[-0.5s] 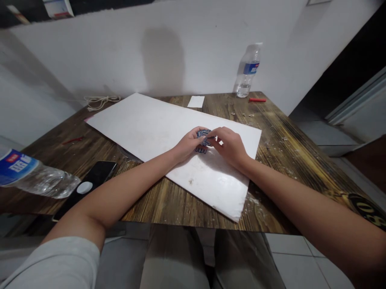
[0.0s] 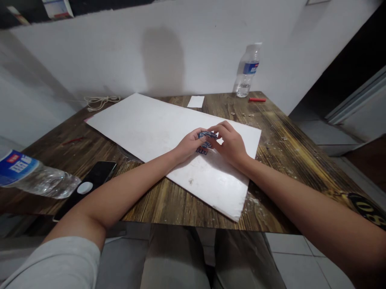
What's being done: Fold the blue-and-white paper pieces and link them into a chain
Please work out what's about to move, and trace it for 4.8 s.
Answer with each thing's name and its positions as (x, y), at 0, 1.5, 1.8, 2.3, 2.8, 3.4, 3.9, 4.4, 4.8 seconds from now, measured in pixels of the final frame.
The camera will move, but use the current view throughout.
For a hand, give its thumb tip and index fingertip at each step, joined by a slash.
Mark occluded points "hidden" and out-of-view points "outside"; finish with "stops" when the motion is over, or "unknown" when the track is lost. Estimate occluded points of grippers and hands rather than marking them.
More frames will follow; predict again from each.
bundle of blue-and-white pieces: (204, 136) (196, 131) (196, 131) (196, 132) (197, 132) (199, 133) (200, 134) stops
left hand: (211, 136)/(211, 135) (196, 128)/(197, 126) (196, 129)/(197, 126) (196, 129)/(197, 126) (197, 129)/(197, 126) (198, 130)/(199, 126) (200, 131)/(201, 128) (203, 132)/(203, 130) (205, 133)/(203, 131)
right hand: (210, 138)/(208, 133) (202, 152)/(201, 154) (206, 153)/(204, 158) (206, 153)/(197, 151) (203, 152)/(196, 149) (201, 152)/(202, 155) (201, 148)/(202, 153) (201, 148)/(199, 151) (202, 147)/(197, 150)

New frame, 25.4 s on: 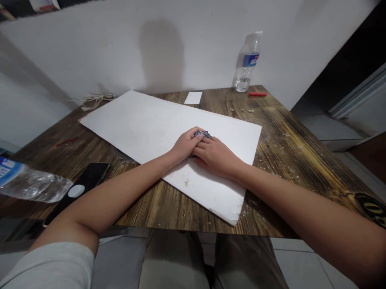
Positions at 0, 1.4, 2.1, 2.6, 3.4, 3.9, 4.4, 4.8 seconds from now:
right hand: (195, 157)/(193, 156) (194, 157)/(193, 156) (194, 154)/(195, 156) (198, 148)/(198, 150) (205, 137)/(204, 140) (210, 136)/(208, 132) (210, 136)/(208, 131) (209, 135)/(206, 137)

